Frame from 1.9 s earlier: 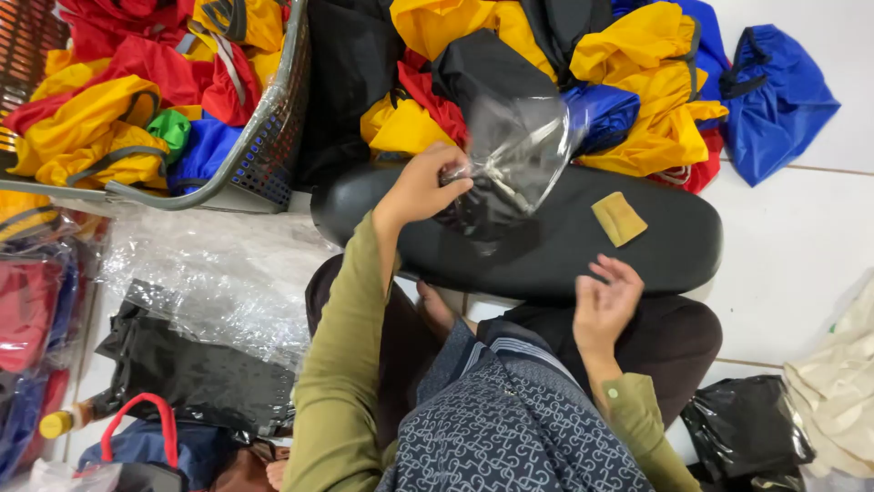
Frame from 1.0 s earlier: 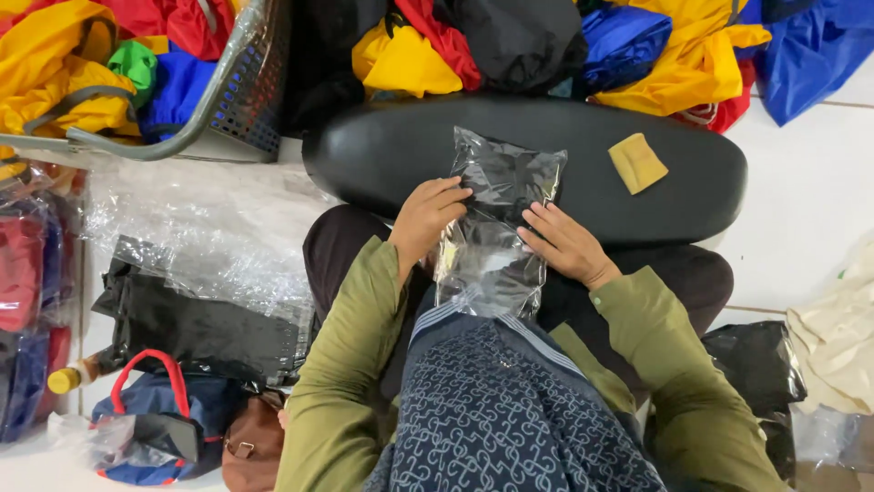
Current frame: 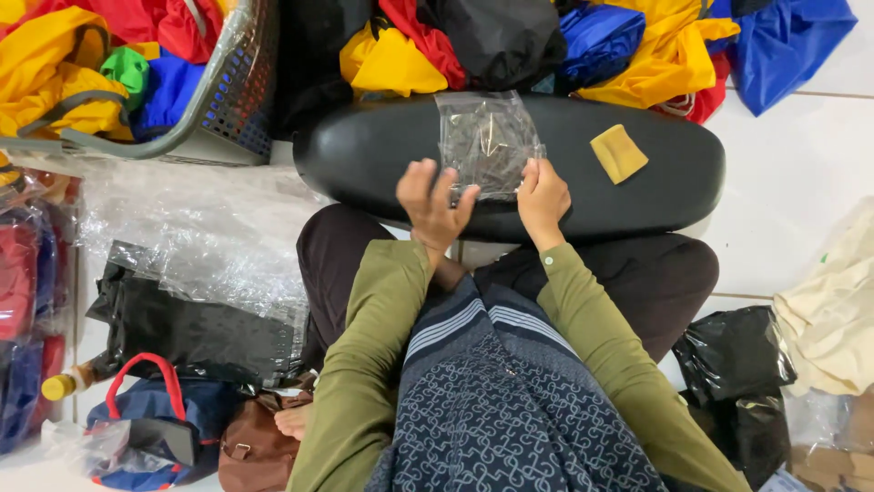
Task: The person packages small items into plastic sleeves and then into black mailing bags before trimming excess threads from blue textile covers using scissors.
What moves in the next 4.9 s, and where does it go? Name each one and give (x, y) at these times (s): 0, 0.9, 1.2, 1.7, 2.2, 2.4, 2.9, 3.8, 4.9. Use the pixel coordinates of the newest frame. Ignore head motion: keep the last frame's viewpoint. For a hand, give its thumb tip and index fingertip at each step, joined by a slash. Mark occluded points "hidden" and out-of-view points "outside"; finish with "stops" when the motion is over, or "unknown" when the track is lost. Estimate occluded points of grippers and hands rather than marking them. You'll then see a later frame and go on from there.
clear plastic sleeve with black item: (488, 150) (495, 133) (494, 131) (487, 140) (502, 163) (498, 177) (507, 177) (492, 173) (492, 183)
left hand: (475, 188)/(451, 172) (506, 179)/(514, 144) (499, 178)/(504, 137) (469, 165)/(426, 130) (464, 170)/(473, 160) (456, 184)/(464, 188) (457, 184)/(451, 190) (519, 189)/(531, 159) (397, 211)/(394, 189)
right hand: (533, 161)/(529, 178) (492, 167)/(515, 126) (492, 166)/(511, 127) (498, 165)/(533, 128) (524, 174)/(580, 104) (538, 189)/(540, 190) (541, 189)/(546, 201) (498, 181)/(505, 140) (495, 196)/(520, 161)

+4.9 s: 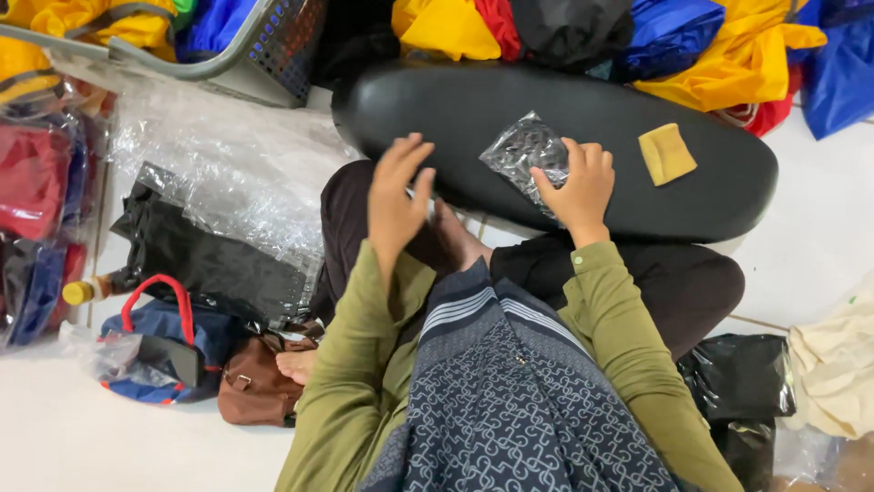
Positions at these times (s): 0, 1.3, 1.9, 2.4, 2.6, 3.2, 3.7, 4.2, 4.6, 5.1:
clear plastic sleeve with black item: (530, 159) (530, 158) (533, 157) (531, 156) (531, 155) (531, 155) (530, 154) (534, 154) (541, 155) (573, 183)
black mailing bag: hidden (289, 174) (472, 100) (424, 122) (423, 124) (432, 132) (426, 121) (427, 89) (429, 83) (432, 95)
left hand: (429, 170)/(431, 146) (291, 185)/(292, 178) (440, 121)/(411, 75) (390, 141)/(380, 129) (373, 162)/(361, 151) (385, 177)/(390, 142) (412, 143)/(399, 111) (437, 168)/(438, 137) (451, 161)/(451, 142) (498, 145)/(495, 139)
right hand: (531, 172)/(564, 139) (545, 169)/(567, 142) (548, 171)/(570, 144) (548, 169)/(569, 143) (546, 169)/(568, 142) (548, 170)/(570, 142) (548, 169)/(569, 142) (548, 169)/(570, 142) (553, 165)/(576, 145) (598, 185)/(618, 169)

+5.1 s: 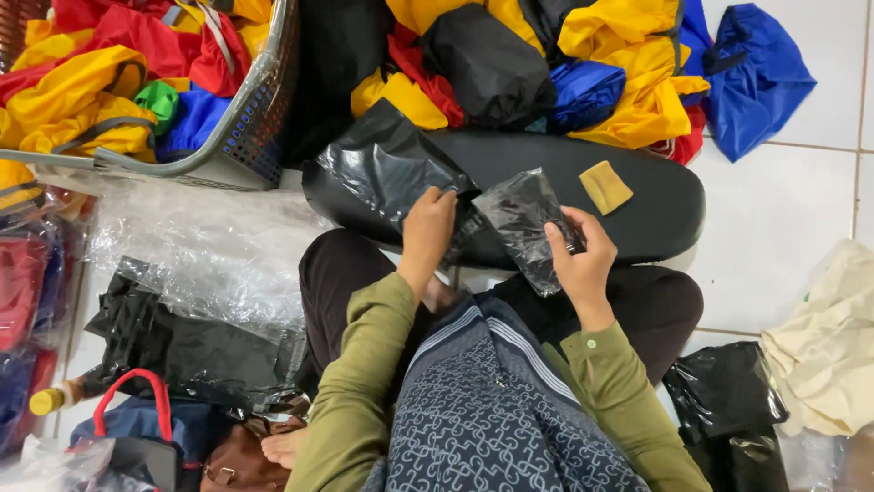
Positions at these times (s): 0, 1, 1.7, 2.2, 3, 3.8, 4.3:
clear plastic sleeve with black item: (526, 225) (506, 262) (493, 256) hidden hidden hidden hidden
black mailing bag: (392, 167) (465, 189) (469, 186) (460, 184) (431, 191) (437, 206) (501, 232)
left hand: (456, 202)/(453, 197) (463, 234)/(416, 230) (471, 249)/(474, 256) (476, 253)/(463, 254) (456, 283)/(446, 269) (449, 241)/(464, 224) (444, 228)/(485, 204)
right hand: (547, 224)/(561, 209) (520, 233)/(535, 240) (505, 245)/(502, 236) (498, 247)/(493, 240) (475, 248)/(476, 253) (507, 225)/(491, 207) (522, 229)/(530, 208)

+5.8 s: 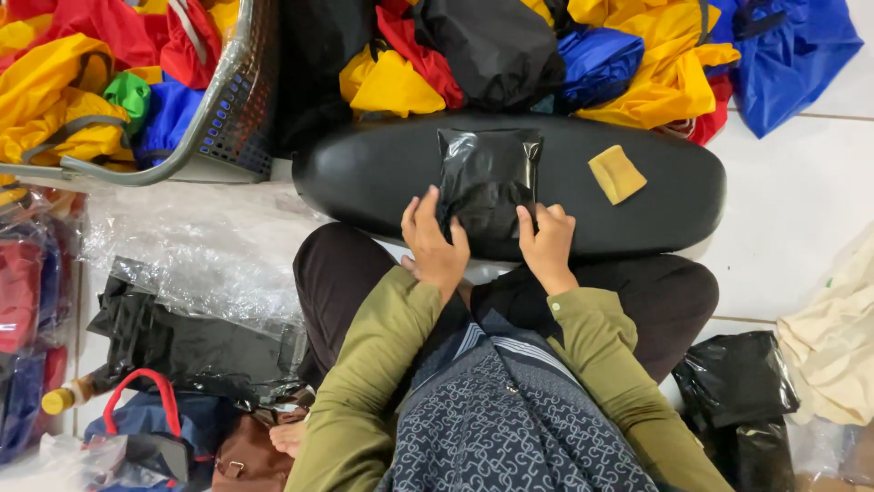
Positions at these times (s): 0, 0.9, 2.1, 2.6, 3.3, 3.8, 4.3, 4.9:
black mailing bag: (488, 184) (488, 159) (488, 158) (486, 176) (489, 170) (492, 176) (491, 165) (490, 156)
left hand: (452, 217)/(435, 189) (498, 208)/(506, 170) (502, 204)/(506, 168) (486, 193)/(489, 154) (443, 240)/(457, 215) (457, 201)/(460, 180) (507, 187)/(516, 152) (503, 185)/(510, 150)
right hand: (518, 210)/(529, 228) (473, 214)/(483, 165) (474, 205)/(480, 160) (474, 257)/(474, 206) (513, 229)/(519, 221) (526, 182)/(533, 181) (523, 178)/(540, 152) (480, 174)/(486, 131)

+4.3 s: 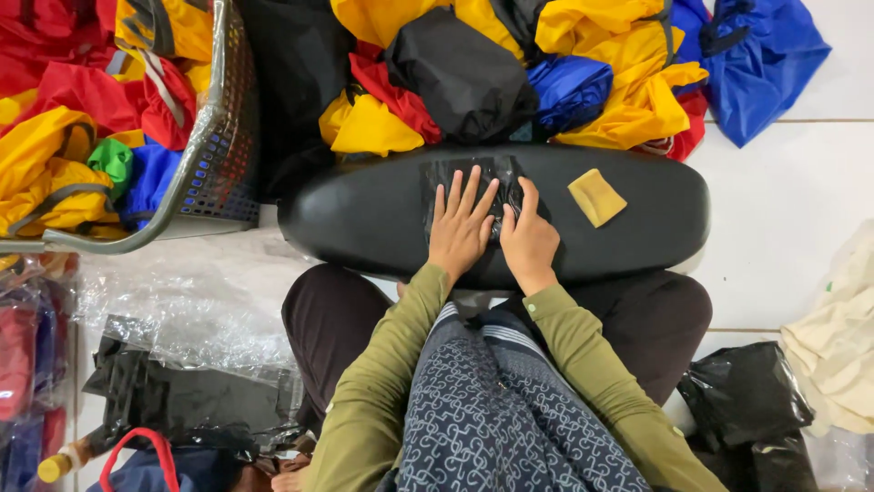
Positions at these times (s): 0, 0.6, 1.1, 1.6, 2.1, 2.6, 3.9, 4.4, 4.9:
black mailing bag: (474, 195) (473, 187) (480, 206) (600, 346) (778, 464) hidden hidden hidden hidden
flattened yellow tape roll: (597, 197) (597, 197) (597, 197) (597, 197) (597, 197) (597, 197) (597, 197) (597, 197) (628, 229)
blue cover with black trim: (686, 25) (686, 25) hidden hidden hidden hidden (648, 6) (619, 62) (573, 153)
black fabric pouch: (460, 75) (460, 75) (460, 75) (460, 75) (460, 75) (460, 75) (409, 63) (472, 56) (472, 56)
small blue fabric pouch: (569, 90) (569, 90) (569, 90) (569, 90) (569, 90) (569, 90) (569, 90) (616, 162) (603, 151)
left hand: (492, 216)/(498, 181) (488, 214)/(492, 180) (495, 231)/(461, 185) (576, 341)/(576, 325) (632, 418)/(645, 375) (474, 236)/(474, 216) (424, 131)/(389, 89) (585, 213)/(619, 164) (514, 155)/(523, 127)
right hand: (507, 207)/(522, 179) (464, 206)/(466, 163) (487, 220)/(501, 173) (594, 405)/(614, 373) (789, 478)/(804, 454) (667, 260)/(679, 245) (631, 77)/(658, 81) unknown

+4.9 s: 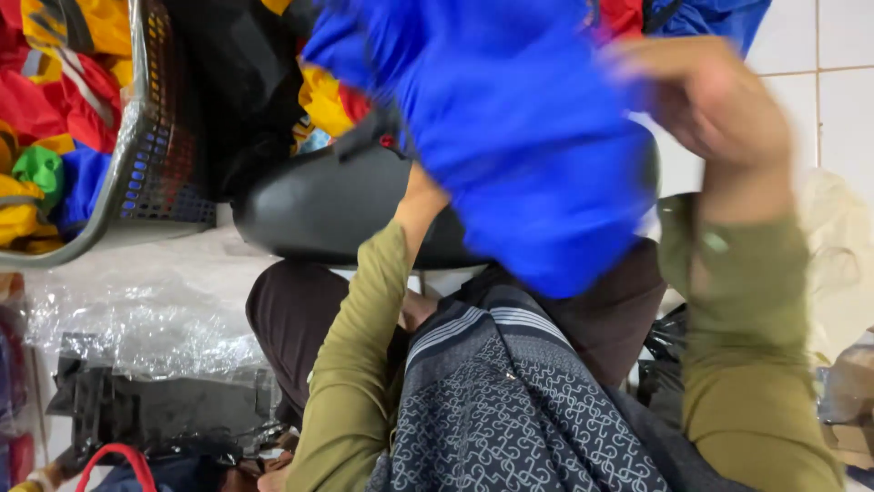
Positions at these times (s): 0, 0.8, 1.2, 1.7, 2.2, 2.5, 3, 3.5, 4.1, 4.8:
flattened yellow tape roll: (594, 204) (633, 242) hidden hidden hidden hidden hidden (644, 326) (644, 326) hidden
blue cover with black trim: (512, 123) (428, 180) (424, 190) (413, 186) (410, 183) (411, 185) (436, 185) (425, 209) (456, 269) (450, 355)
black-handled scissors: hidden hidden hidden hidden hidden (719, 269) (684, 252) (662, 295) stops
small blue fabric pouch: (552, 122) (527, 104) stops
left hand: (461, 132)/(467, 101) (418, 247)/(426, 247) (400, 239)/(399, 237) (383, 245)/(384, 244) (376, 243)/(374, 242) (377, 245)/(378, 244) (475, 269)/(462, 269) (460, 268)/(456, 259) (472, 334)/(467, 298) (451, 349)/(455, 333)
right hand: (641, 47)/(562, 95) (660, 228)/(658, 208) (626, 328)/(634, 304) (596, 319)/(605, 298) (614, 313)/(624, 297) (681, 279)/(688, 267) (689, 248)/(701, 241) (490, 290)/(485, 275) (533, 304)/(517, 296) (516, 334)/(526, 320)

